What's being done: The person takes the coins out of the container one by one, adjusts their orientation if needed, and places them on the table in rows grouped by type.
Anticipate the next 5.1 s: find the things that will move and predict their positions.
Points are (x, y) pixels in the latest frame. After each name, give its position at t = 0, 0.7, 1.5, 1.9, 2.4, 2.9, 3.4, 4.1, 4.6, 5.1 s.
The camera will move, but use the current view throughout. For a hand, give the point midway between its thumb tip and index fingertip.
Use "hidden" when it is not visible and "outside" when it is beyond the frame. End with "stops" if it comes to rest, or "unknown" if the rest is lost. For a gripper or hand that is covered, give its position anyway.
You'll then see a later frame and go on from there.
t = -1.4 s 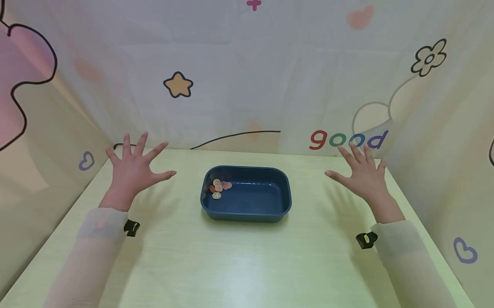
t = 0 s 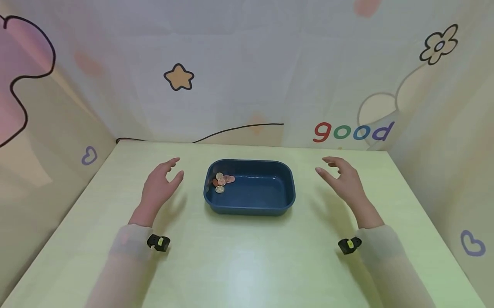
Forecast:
left hand: (187, 165) (199, 166) (209, 171) (211, 170) stops
right hand: (318, 164) (298, 159) (263, 163) (250, 165) (240, 170) (233, 174) (229, 177) (225, 178) stops

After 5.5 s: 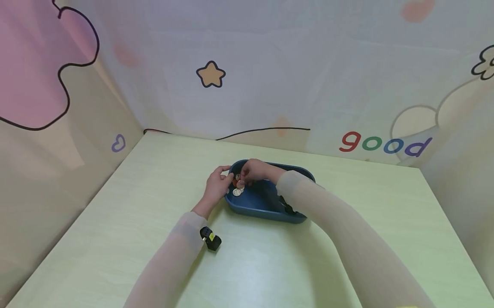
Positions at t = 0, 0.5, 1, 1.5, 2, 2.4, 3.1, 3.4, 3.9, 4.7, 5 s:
copper coin: (240, 184) (241, 184) (244, 180) (248, 176) (259, 176) (270, 176) (291, 172) (303, 171) (318, 174) (324, 188) (321, 192)
right hand: (246, 180) (246, 179) (249, 177) (252, 174) (262, 174) (273, 173) (292, 169) (304, 169) (318, 172) (324, 184) (321, 189)

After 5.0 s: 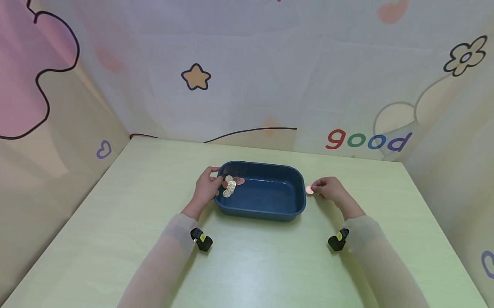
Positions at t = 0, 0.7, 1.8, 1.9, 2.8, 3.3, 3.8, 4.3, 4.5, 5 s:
right hand: (310, 187) (309, 189) (309, 189) (309, 188) (313, 162) (293, 158) (265, 164) (248, 174) (244, 176) (237, 181)

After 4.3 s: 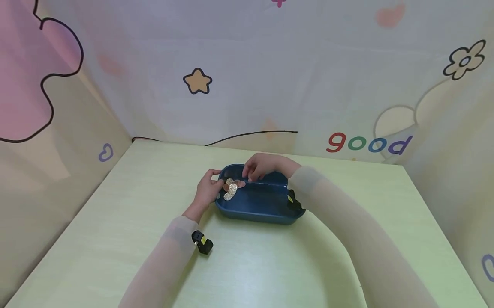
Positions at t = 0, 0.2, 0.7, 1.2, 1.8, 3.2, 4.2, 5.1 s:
silver coin: (233, 187) (233, 187) (233, 187) (232, 189) (231, 190) (272, 174) (311, 199) (311, 209)
right hand: (249, 177) (245, 179) (238, 184) (236, 187) (235, 188) (274, 172) (311, 196) (312, 205)

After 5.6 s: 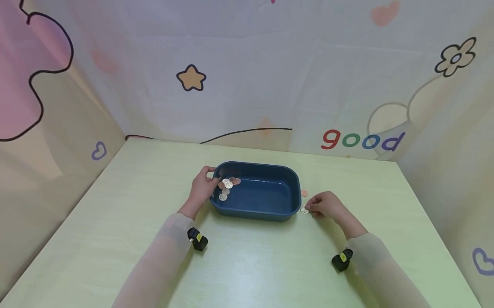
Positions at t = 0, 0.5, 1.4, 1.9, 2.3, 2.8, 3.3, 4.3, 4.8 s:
right hand: (306, 205) (306, 205) (306, 206) (307, 201) (307, 181) (285, 166) (258, 165) (238, 178) (235, 183)

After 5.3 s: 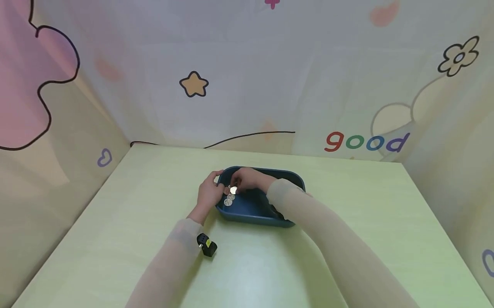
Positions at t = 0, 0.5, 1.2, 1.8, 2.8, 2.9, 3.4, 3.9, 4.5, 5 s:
silver coin: (233, 190) (234, 192) (233, 190) (240, 173) (288, 178) (292, 179) (305, 187) (318, 200) (328, 212) (330, 215)
right hand: (238, 187) (239, 187) (239, 184) (245, 169) (290, 175) (293, 176) (306, 183) (317, 194) (328, 207) (330, 210)

